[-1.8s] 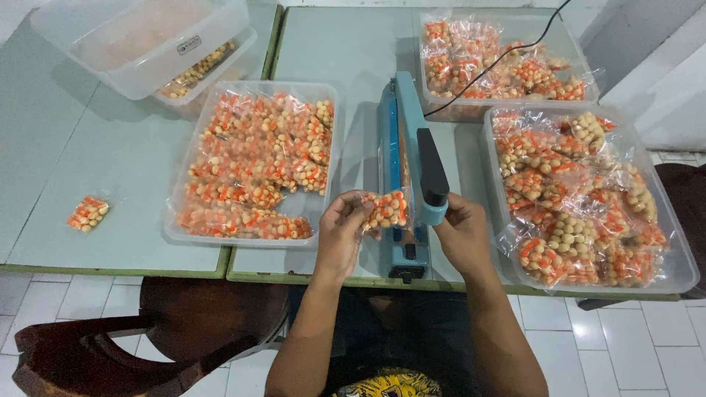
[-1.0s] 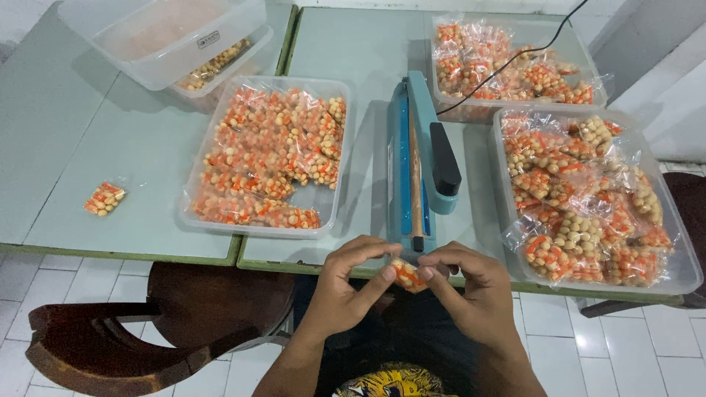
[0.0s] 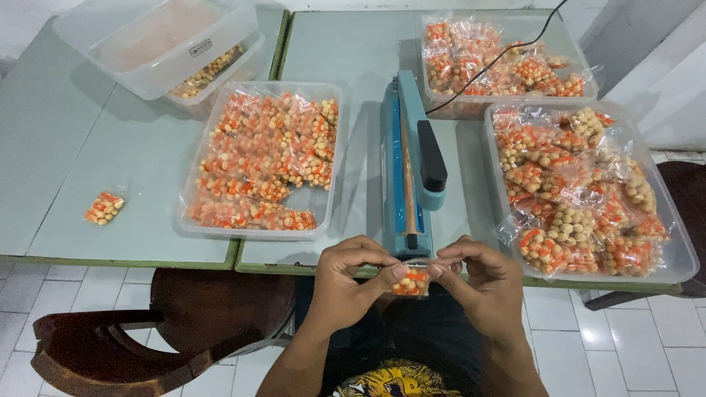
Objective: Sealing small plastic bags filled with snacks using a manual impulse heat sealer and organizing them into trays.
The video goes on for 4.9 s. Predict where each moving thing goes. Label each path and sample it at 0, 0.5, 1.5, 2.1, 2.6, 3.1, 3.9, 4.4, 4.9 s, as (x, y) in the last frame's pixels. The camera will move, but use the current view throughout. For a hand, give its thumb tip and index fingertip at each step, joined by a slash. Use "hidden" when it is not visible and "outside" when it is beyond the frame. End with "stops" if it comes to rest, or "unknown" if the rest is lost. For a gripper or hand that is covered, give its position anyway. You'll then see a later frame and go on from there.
small clear bag of orange and beige snacks: (410, 282) (424, 289) (629, 242) (626, 187) stops
small clear bag of orange and beige snacks: (301, 221) (301, 221) (301, 221) (301, 221) (304, 219) (355, 242) (413, 284) (414, 275) (404, 285)
left hand: (405, 267)/(403, 263) (415, 279)/(415, 274) (370, 260)/(367, 260) (270, 213)/(260, 201) (283, 216)/(278, 218) (351, 232)/(354, 232) (417, 265)/(413, 257) (405, 260)/(405, 254) (401, 265)/(407, 257)
right hand: (431, 268)/(437, 256) (425, 276)/(423, 259) (661, 251)/(686, 256) (606, 209)/(612, 200) (608, 251)/(606, 249) (499, 273)/(501, 267) (422, 275)/(405, 259) (430, 266)/(430, 261) (422, 278)/(419, 257)

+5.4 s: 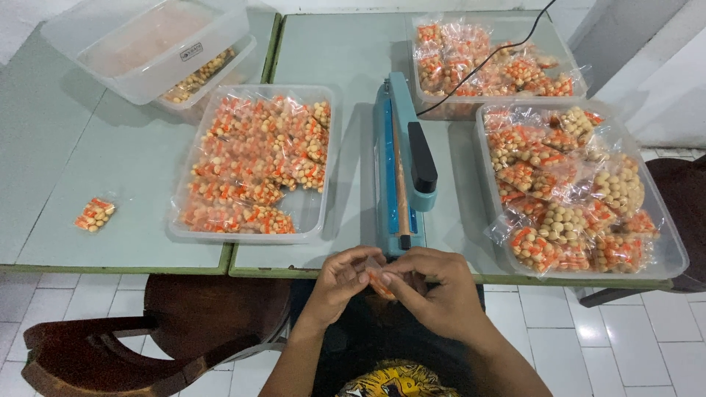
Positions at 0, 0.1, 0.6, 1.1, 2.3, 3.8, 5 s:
small clear bag of orange and beige snacks: (381, 283) (378, 277) (379, 213) (380, 200) stops
left hand: (370, 275)/(381, 254) (362, 276)/(374, 257) (366, 210)/(369, 213) (368, 193)/(368, 196) (367, 193)/(366, 193) (351, 187)/(362, 194) (372, 193)/(366, 191)
right hand: (382, 277)/(380, 275) (379, 266)/(375, 268) (411, 202)/(414, 197) (420, 194)/(421, 193) (420, 222)/(415, 216) (415, 234)/(414, 244) (458, 190)/(454, 166)

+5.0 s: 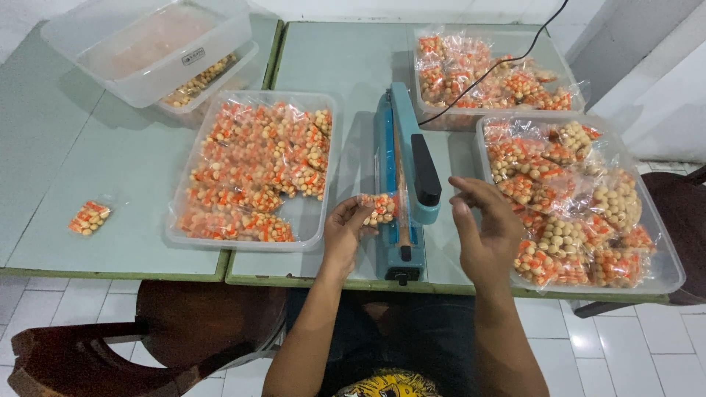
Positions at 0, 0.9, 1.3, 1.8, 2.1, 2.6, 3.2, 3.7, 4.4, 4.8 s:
small clear bag of orange and beige snacks: (379, 208) (380, 206) (376, 227) (391, 292) (395, 298) (411, 294) (419, 292) (458, 289) (632, 240) (644, 253)
left hand: (374, 203)/(368, 200) (377, 202)/(365, 195) (372, 232)/(360, 210) (385, 282)/(396, 263) (396, 275)/(400, 268) (405, 273)/(407, 271) (411, 278)/(408, 272) (418, 285)/(423, 283) (301, 242)/(304, 239) (271, 210)/(250, 197)
right hand: (462, 203)/(458, 179) (410, 207)/(412, 214) (415, 233)/(409, 233) (409, 273)/(404, 273) (412, 279)/(407, 279) (423, 278)/(420, 276) (438, 277)/(435, 275) (484, 285)/(483, 280) (617, 250)/(618, 253) (619, 249)/(620, 256)

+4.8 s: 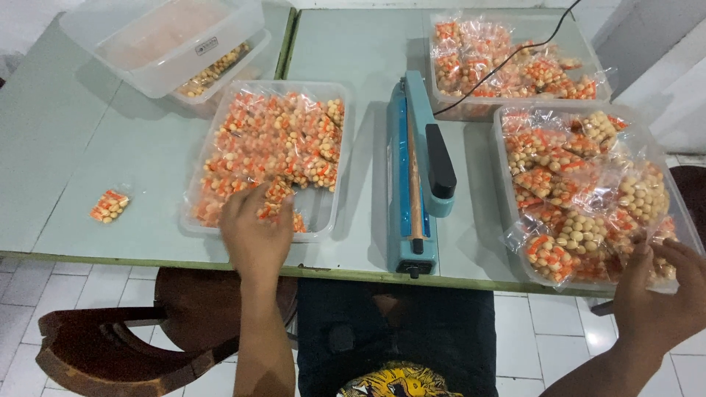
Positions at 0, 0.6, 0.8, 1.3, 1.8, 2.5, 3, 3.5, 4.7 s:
small clear bag of orange and beige snacks: (322, 173) (326, 174) (332, 178) (444, 288) (447, 289) (442, 287) (440, 283) (440, 288) (392, 237)
left hand: (287, 198)/(267, 183) (308, 176)/(323, 158) (309, 181)/(336, 161) (433, 296)/(454, 297) (441, 283)/(441, 269) (429, 278)/(434, 258) (442, 287)/(441, 247) (440, 277)/(441, 272) (371, 235)/(381, 235)
right hand: (650, 243)/(650, 250) (621, 260)/(619, 266) (590, 264)/(583, 271) (423, 307)/(418, 265) (423, 295)/(424, 273) (452, 285)/(450, 281) (450, 281)/(445, 274) (452, 278)/(449, 272) (416, 225)/(412, 222)

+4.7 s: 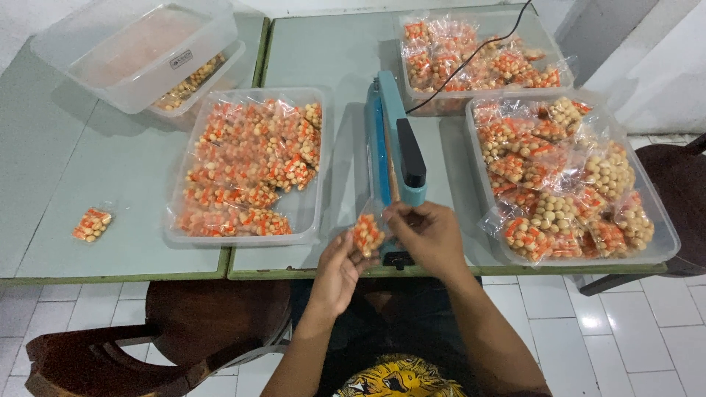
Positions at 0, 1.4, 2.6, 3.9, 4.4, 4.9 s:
small clear bag of orange and beige snacks: (368, 234) (371, 203) stops
left hand: (349, 234)/(360, 234) (355, 193)/(352, 205) stops
right hand: (388, 220)/(385, 217) (424, 180)/(412, 166) (407, 235)/(404, 233) (404, 232)/(405, 234) (441, 183)/(430, 162) (409, 202)/(411, 201)

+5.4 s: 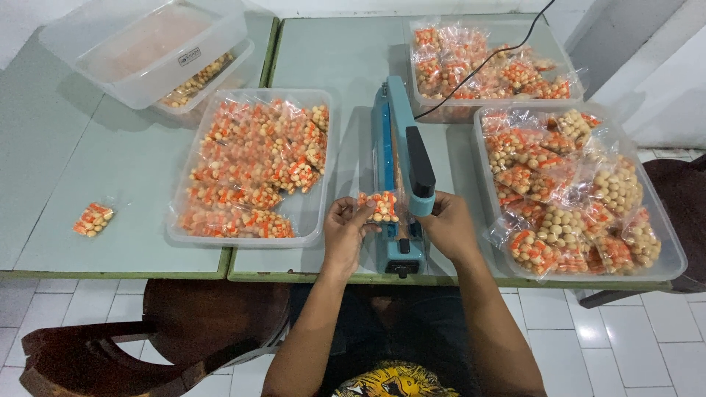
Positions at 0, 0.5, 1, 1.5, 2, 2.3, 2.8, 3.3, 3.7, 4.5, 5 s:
small clear bag of orange and beige snacks: (379, 206) (379, 225) (379, 229) (375, 228) (379, 230) (382, 230) (385, 232) (403, 278) (412, 284) (412, 282) (420, 287)
left hand: (374, 201)/(358, 204) (374, 227)/(356, 212) (371, 237)/(353, 216) (364, 233)/(349, 212) (369, 235)/(353, 213) (373, 236)/(357, 212) (376, 241)/(357, 215) (404, 297)/(393, 258) (391, 267)/(400, 262) (399, 271)/(399, 267) (403, 272)/(408, 264)
right hand: (408, 203)/(408, 206) (414, 215)/(409, 207) (411, 220)/(407, 214) (416, 218)/(412, 215) (412, 223)/(409, 214) (409, 216)/(403, 207) (412, 217)/(407, 213) (432, 261)/(427, 261) (439, 269)/(433, 267) stops

